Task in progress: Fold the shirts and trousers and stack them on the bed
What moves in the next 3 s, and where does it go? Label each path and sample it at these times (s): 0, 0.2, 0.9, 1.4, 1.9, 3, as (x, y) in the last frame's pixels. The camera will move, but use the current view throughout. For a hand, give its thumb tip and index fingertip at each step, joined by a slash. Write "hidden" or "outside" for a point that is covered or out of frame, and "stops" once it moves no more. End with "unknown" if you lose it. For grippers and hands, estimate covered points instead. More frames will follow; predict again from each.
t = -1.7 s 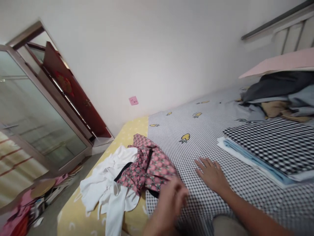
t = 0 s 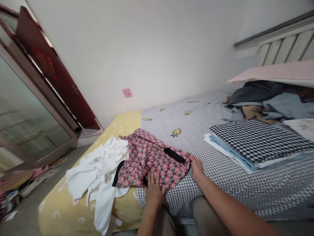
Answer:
left hand: (164, 185)/(158, 171) (165, 186)/(158, 170) (165, 186)/(158, 171) (165, 185)/(158, 171) (167, 190)/(158, 173) (150, 197)/(144, 188)
right hand: (189, 155)/(188, 157) (196, 157)/(197, 159) (182, 155)/(184, 157) (188, 153)/(189, 158) (189, 154)/(189, 156) (193, 154)/(191, 156)

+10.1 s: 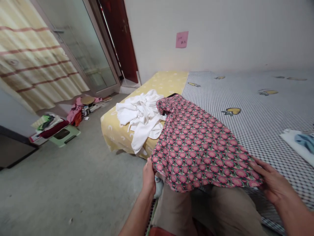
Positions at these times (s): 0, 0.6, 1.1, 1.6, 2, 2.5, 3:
left hand: (150, 156)/(158, 156) (141, 156)/(153, 157) (158, 152)/(158, 160) (156, 156)/(157, 155) (158, 154)/(157, 156) (162, 157)/(159, 159) (145, 154)/(153, 160)
right hand: (245, 164)/(249, 159) (244, 165)/(249, 160) (245, 162)/(248, 158) (248, 157)/(246, 155) (248, 158)/(247, 156) (249, 159)/(248, 158) (249, 162)/(249, 160)

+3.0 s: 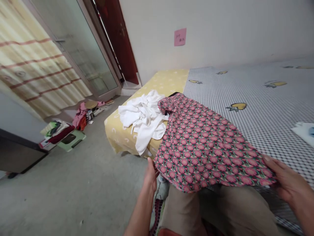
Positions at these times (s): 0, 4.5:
pink floral shirt with black trim: (202, 141) (217, 144)
right hand: (258, 159)/(259, 156) outside

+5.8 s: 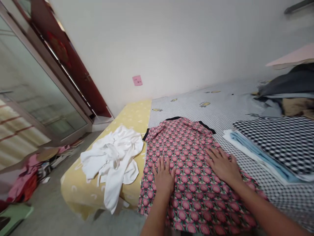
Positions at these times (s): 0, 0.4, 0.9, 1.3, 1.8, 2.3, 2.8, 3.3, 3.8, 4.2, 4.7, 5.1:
pink floral shirt with black trim: (189, 165) (189, 165) (189, 165) (189, 165) (189, 165) (189, 165) (189, 165) (189, 165) (187, 143) (183, 141) (184, 140) (174, 139)
right hand: (209, 157)/(206, 149) (209, 157)/(207, 149) (209, 157)/(207, 149) (209, 158)/(207, 149) (209, 157)/(206, 149) (208, 155)/(205, 148) (208, 155)/(205, 147) (207, 154)/(204, 147) (213, 127)/(210, 125) (211, 126)/(213, 126) (223, 126)/(222, 125) (191, 119)/(190, 118)

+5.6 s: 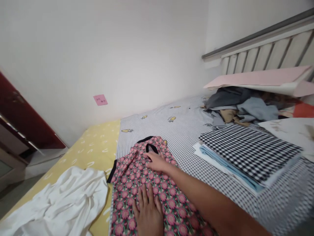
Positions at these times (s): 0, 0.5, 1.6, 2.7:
pink floral shirt with black trim: (146, 182) (169, 196) (169, 196) (160, 183)
right hand: (147, 164)/(144, 155) (227, 193)/(221, 187) (205, 159)/(209, 164) (182, 134)/(184, 136)

